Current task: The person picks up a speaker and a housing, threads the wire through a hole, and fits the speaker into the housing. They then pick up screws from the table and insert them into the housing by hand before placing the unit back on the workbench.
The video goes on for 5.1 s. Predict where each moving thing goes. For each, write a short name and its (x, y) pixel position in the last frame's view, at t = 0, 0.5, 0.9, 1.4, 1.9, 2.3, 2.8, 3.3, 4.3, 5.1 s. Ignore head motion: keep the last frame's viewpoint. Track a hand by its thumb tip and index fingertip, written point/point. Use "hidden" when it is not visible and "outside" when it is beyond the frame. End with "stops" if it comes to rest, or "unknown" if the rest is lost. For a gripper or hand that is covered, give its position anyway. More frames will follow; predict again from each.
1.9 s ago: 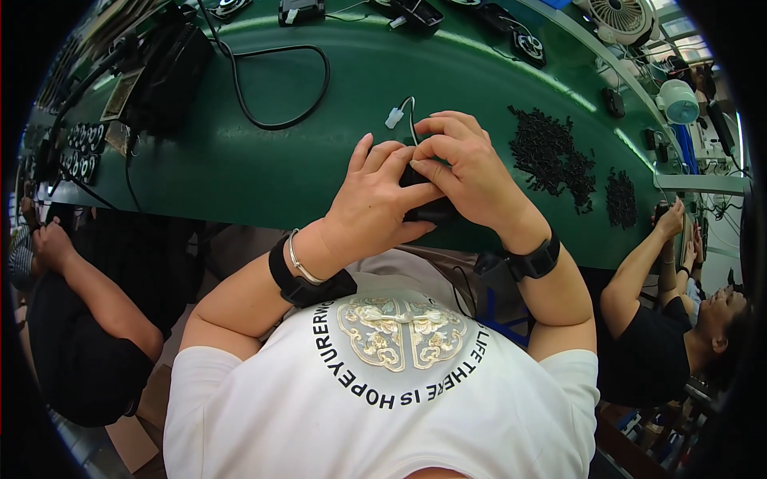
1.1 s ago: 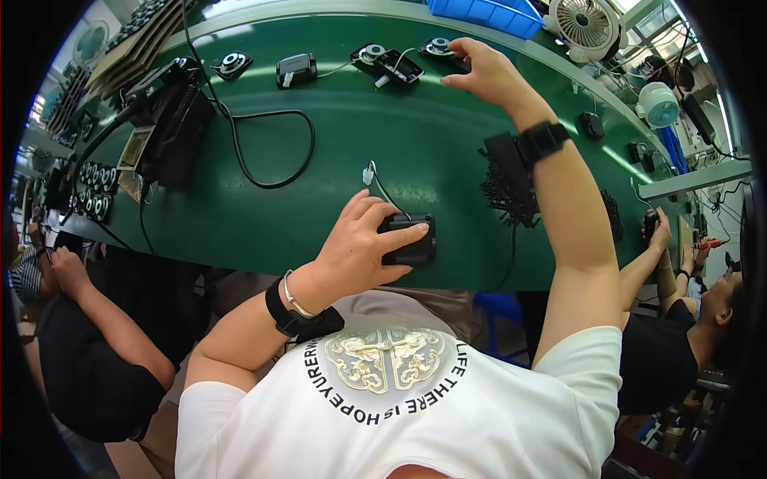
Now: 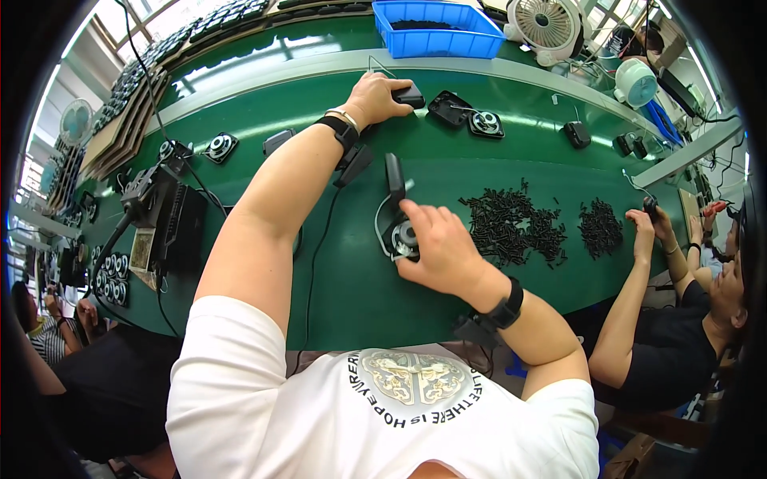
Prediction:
black assembled speaker unit: (406, 97) (405, 107) (400, 108) (398, 158) stops
round speaker on black plate with white wire: (406, 238) (412, 271) (411, 272) (396, 282) (388, 312) (388, 312) (379, 303) hidden hidden hidden
black plastic housing: (394, 180) (363, 231) (361, 226) (361, 220) (386, 278) (408, 282) (397, 284) (402, 294) (396, 292) (389, 299)
left hand: (407, 111)/(407, 83) (404, 124)/(410, 93) (394, 120)/(396, 93) (347, 241)/(352, 219) (372, 280)/(394, 272) (378, 281)/(399, 269) (361, 251)/(369, 228) (401, 277)/(399, 268) (384, 312)/(390, 237) (390, 329)/(393, 289)
right hand: (406, 258)/(408, 202) (415, 299)/(408, 254) (433, 304)/(416, 249) (408, 305)/(405, 258) (393, 310)/(397, 254) (400, 310)/(405, 246) (397, 306)/(395, 250) (399, 312)/(396, 263) (403, 315)/(396, 267) (390, 318)/(392, 271)

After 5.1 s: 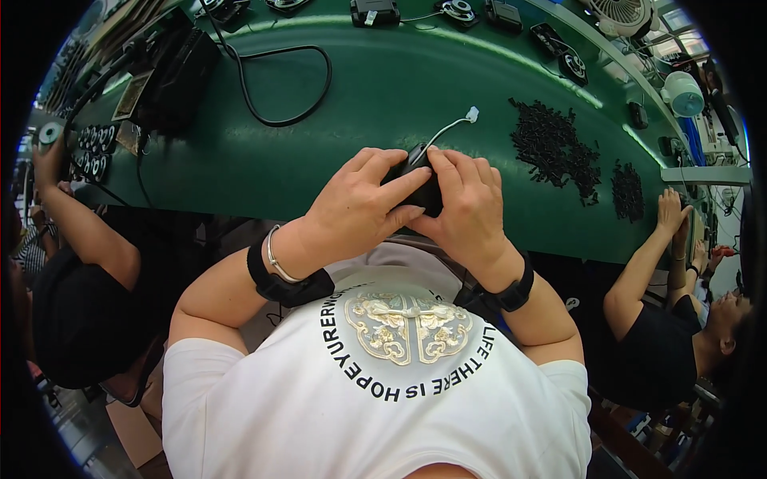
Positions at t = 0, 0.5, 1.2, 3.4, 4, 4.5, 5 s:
right hand: (410, 212)/(428, 153) (401, 171)/(404, 142) (528, 162)/(531, 157) (498, 136)/(503, 128) (471, 171)/(475, 165) (440, 157)/(443, 152) (437, 157)/(440, 152)

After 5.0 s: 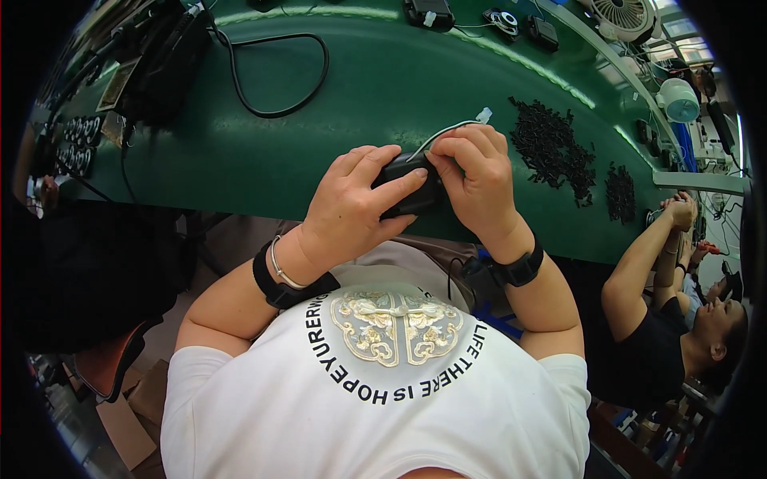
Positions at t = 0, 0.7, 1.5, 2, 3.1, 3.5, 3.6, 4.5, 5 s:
right hand: (434, 152)/(438, 148) (529, 183)/(531, 173) (522, 169)/(525, 163) (435, 196)/(437, 194) (534, 181)/(538, 175) (532, 169)/(535, 163) (528, 174)/(529, 169) (436, 202)/(442, 194) (522, 154)/(527, 148)

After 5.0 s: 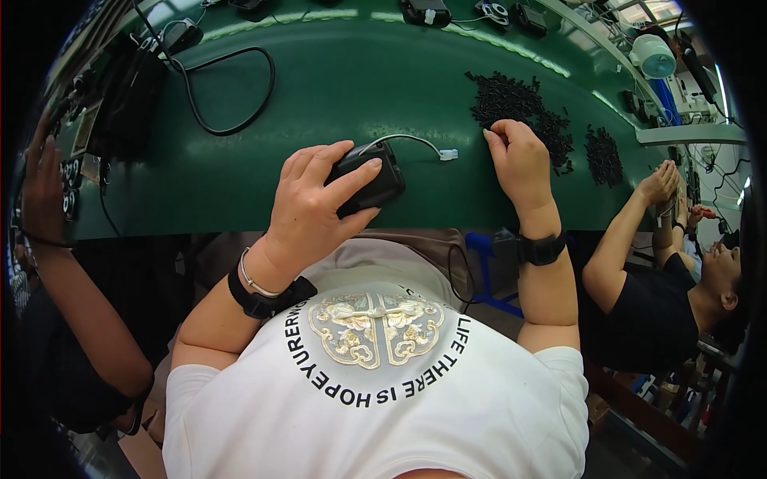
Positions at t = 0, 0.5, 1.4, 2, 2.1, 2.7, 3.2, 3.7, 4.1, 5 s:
black plastic housing: (368, 178) (363, 177) (366, 178) outside outside outside outside stops
round speaker on black plate with white wire: hidden hidden outside outside outside outside outside outside (347, 26) (368, 159)
black plastic housing: hidden hidden outside outside outside outside outside outside outside (315, 132)
left hand: (363, 209)/(377, 165) (366, 210)/(378, 169) (362, 214)/(375, 173) outside outside outside outside outside outside (310, 136)/(304, 115)
right hand: (492, 130)/(495, 124) (398, 160)/(395, 150) (374, 150)/(376, 131) (497, 182)/(504, 176) (499, 183)/(505, 177) (500, 186)/(506, 182) (472, 102)/(468, 69) outside (355, 46)/(348, 5) (375, 186)/(375, 120)

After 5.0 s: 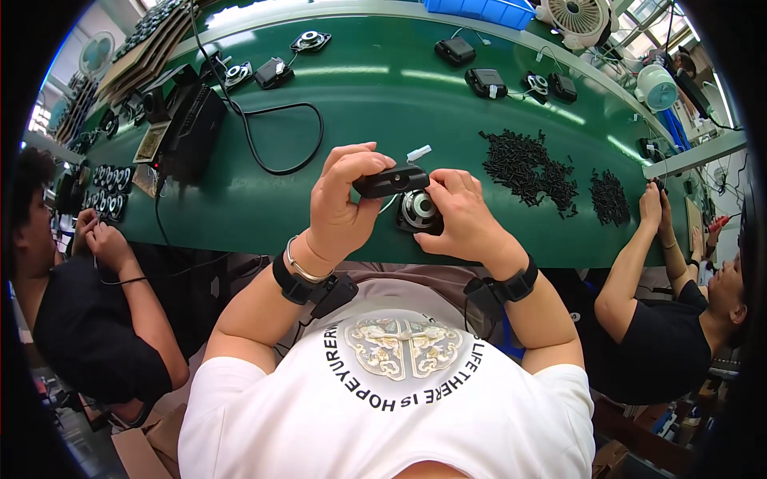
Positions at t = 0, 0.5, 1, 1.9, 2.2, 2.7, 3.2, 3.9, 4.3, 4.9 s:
black plastic housing: (391, 182) (419, 175) (429, 195) (440, 204) (437, 211) (434, 219) (439, 222) (439, 230) (434, 228) (422, 223)
left hand: (383, 186)/(389, 167) (390, 185)/(398, 160) (427, 191)/(432, 145) (435, 175)/(435, 163) (436, 151)/(438, 143) (414, 134)/(437, 140) (430, 220)/(431, 169) (412, 243)/(444, 179) (418, 257)/(427, 220) (411, 247)/(429, 207)
right hand: (424, 233)/(425, 178) (427, 207)/(425, 167) (442, 248)/(420, 171) (419, 236)/(433, 159) (426, 234)/(435, 170) (423, 237)/(430, 178) (430, 245)/(436, 186) (441, 252)/(448, 194) (442, 250)/(446, 192) (444, 246)/(427, 186)

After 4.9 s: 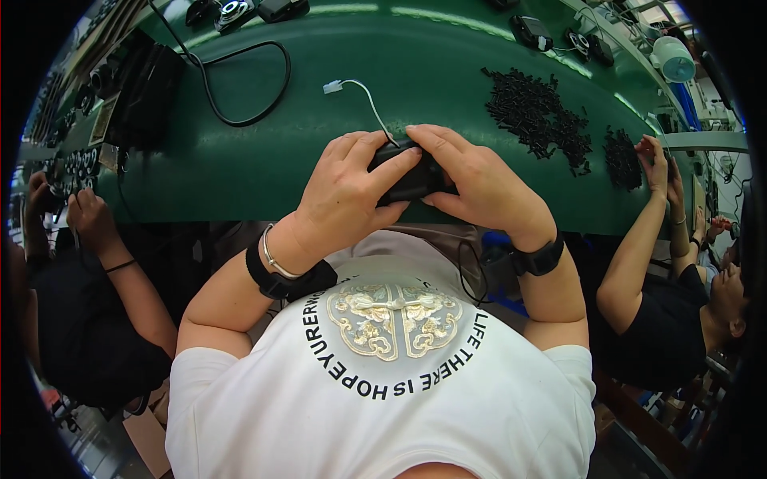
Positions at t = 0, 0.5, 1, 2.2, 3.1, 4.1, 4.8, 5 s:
right hand: (434, 198)/(413, 128) (443, 189)/(432, 137) (504, 130)/(502, 121) (392, 143)/(396, 132) (494, 116)/(499, 111) (453, 172)/(468, 170) (405, 194)/(411, 189) (402, 192)/(406, 186)

